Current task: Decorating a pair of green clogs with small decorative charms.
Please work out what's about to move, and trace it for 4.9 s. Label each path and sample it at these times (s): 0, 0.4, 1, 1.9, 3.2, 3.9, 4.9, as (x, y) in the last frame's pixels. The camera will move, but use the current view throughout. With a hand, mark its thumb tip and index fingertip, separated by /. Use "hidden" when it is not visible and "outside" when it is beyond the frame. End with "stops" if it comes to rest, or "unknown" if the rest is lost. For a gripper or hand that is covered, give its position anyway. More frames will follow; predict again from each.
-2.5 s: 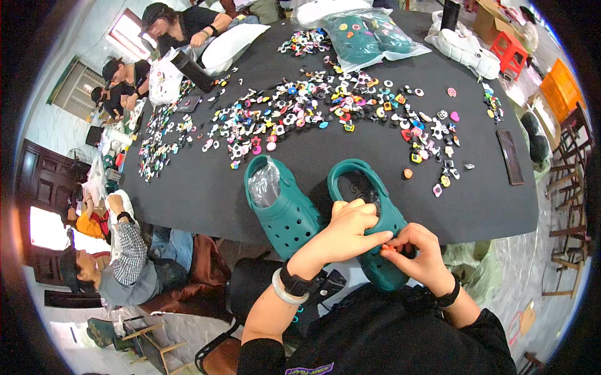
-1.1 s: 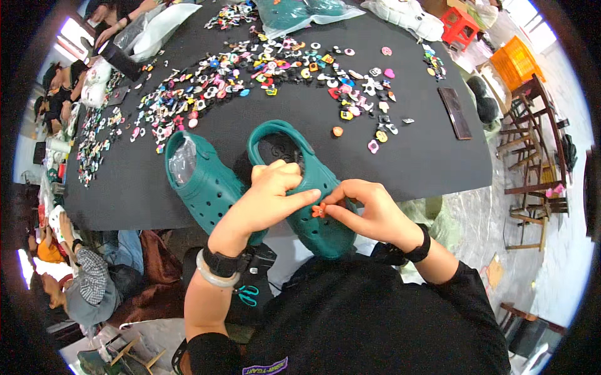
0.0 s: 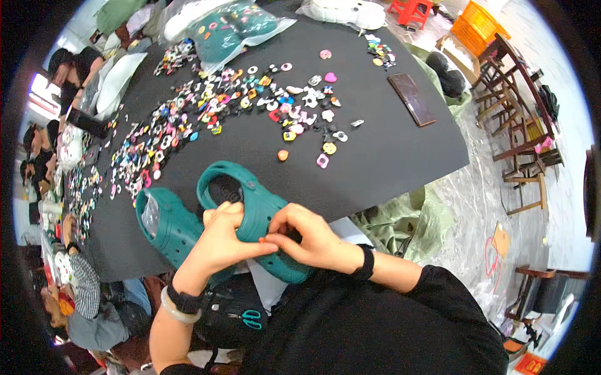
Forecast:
orange starfish charm: (264, 241) (262, 243) (261, 241) (244, 228) stops
left hand: (273, 252)/(262, 231) (265, 257)/(257, 237) (263, 255)/(258, 235) (201, 261)/(217, 242) (145, 166)/(140, 150) (130, 180)/(129, 167) (133, 175)/(132, 166)
right hand: (269, 240)/(274, 230) (276, 240)/(275, 224) (278, 244)/(277, 233) (276, 281)/(260, 221) (308, 202)/(308, 194) (309, 206)/(308, 197) (306, 203)/(303, 195)

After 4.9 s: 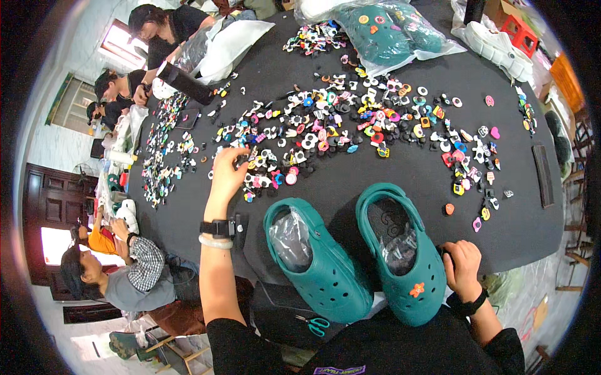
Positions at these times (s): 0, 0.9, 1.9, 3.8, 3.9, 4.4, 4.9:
white and yellow daisy charm: hidden hidden hidden (362, 281) (365, 282) (402, 302) (444, 243)
yellow and black charm: hidden hidden hidden (453, 246) (461, 246) (441, 299) (473, 256)
left hand: (248, 161)/(248, 150) (285, 140)/(281, 130) (299, 144)/(304, 128) (370, 298)/(370, 277) (376, 300)/(375, 279) (407, 318)/(412, 305) (399, 305)/(403, 284)
right hand: (446, 256)/(448, 248) (443, 254)/(445, 248) (443, 252)/(445, 247) (452, 249)/(454, 243) (460, 249)/(460, 243) (455, 293)/(436, 292) (456, 258)/(457, 252)

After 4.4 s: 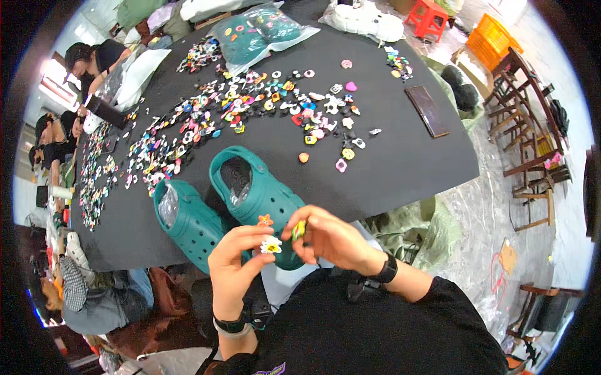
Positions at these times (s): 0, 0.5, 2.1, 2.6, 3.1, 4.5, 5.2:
white and yellow daisy charm: (271, 246) (307, 186) (323, 175) stops
yellow and black charm: (299, 230) (337, 189) hidden hidden hidden hidden hidden
left hand: (272, 254)/(266, 237) (262, 244)/(249, 217) unknown
right hand: (311, 219)/(292, 224) (313, 193)/(318, 189) (462, 117)/(511, 12) unknown

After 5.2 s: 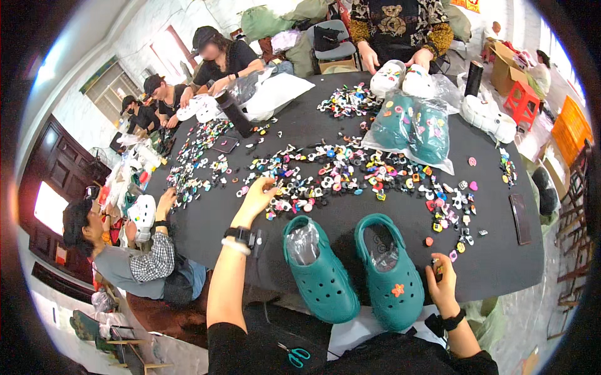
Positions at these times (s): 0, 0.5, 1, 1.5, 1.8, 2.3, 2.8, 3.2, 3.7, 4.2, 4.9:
handful of assorted charms: hidden hidden (291, 178) (258, 183) (274, 178) (279, 174) (289, 178) (288, 172) (293, 172) stops
left hand: (277, 189)/(275, 180) (289, 159)/(286, 144) (288, 182)/(294, 174) (252, 172)/(259, 172) (267, 170)/(273, 169) (276, 168)/(279, 166) (281, 170)/(288, 169) (272, 166)/(291, 165) (283, 171)/(296, 163) (293, 186)/(298, 160) (294, 177)/(297, 159)
right hand: (429, 270)/(435, 259) (426, 280)/(425, 277) (427, 282)/(426, 279) (427, 279)/(426, 276) (426, 278)/(425, 275) (431, 282)/(430, 279) stops

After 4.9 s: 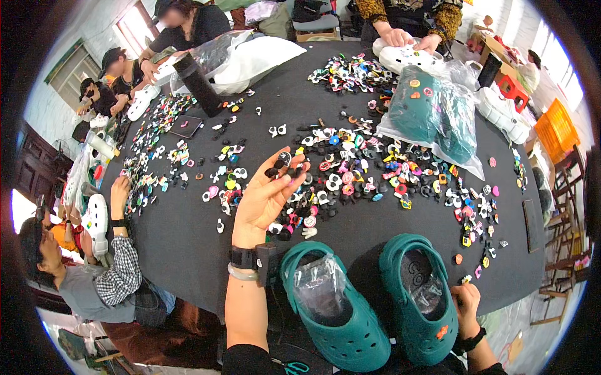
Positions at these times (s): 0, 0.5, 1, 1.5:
left hand: (286, 177)/(288, 149) (267, 160)/(281, 154) (261, 163)/(283, 154) (271, 177)/(273, 151)

